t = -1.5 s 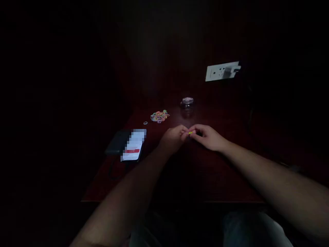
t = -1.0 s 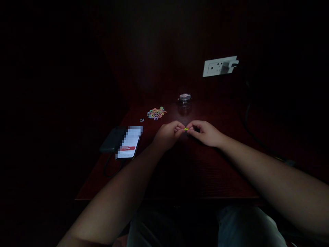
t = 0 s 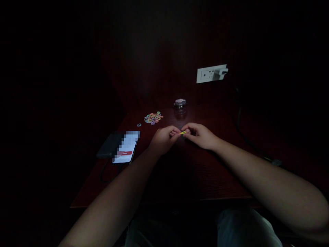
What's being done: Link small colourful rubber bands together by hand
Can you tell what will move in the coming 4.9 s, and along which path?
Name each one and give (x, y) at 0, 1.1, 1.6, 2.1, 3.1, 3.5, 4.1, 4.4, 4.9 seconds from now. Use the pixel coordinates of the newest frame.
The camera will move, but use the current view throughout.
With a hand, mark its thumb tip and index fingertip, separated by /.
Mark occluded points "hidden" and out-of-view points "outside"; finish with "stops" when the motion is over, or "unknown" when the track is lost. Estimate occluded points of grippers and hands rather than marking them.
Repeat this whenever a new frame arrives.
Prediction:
right hand: (183, 135)/(181, 133) (183, 135)/(182, 136) (192, 122)/(192, 126) (229, 46)/(211, 70) (183, 132)/(181, 132) stops

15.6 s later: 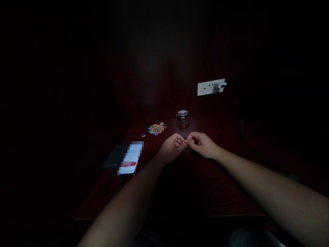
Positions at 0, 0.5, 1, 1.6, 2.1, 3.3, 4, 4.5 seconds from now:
right hand: (186, 143)/(189, 144) (185, 143)/(188, 144) (186, 143)/(189, 144) (187, 146)/(185, 137) (187, 143)/(184, 139) (188, 141)/(186, 138) (188, 141)/(187, 141) (188, 141)/(187, 142)

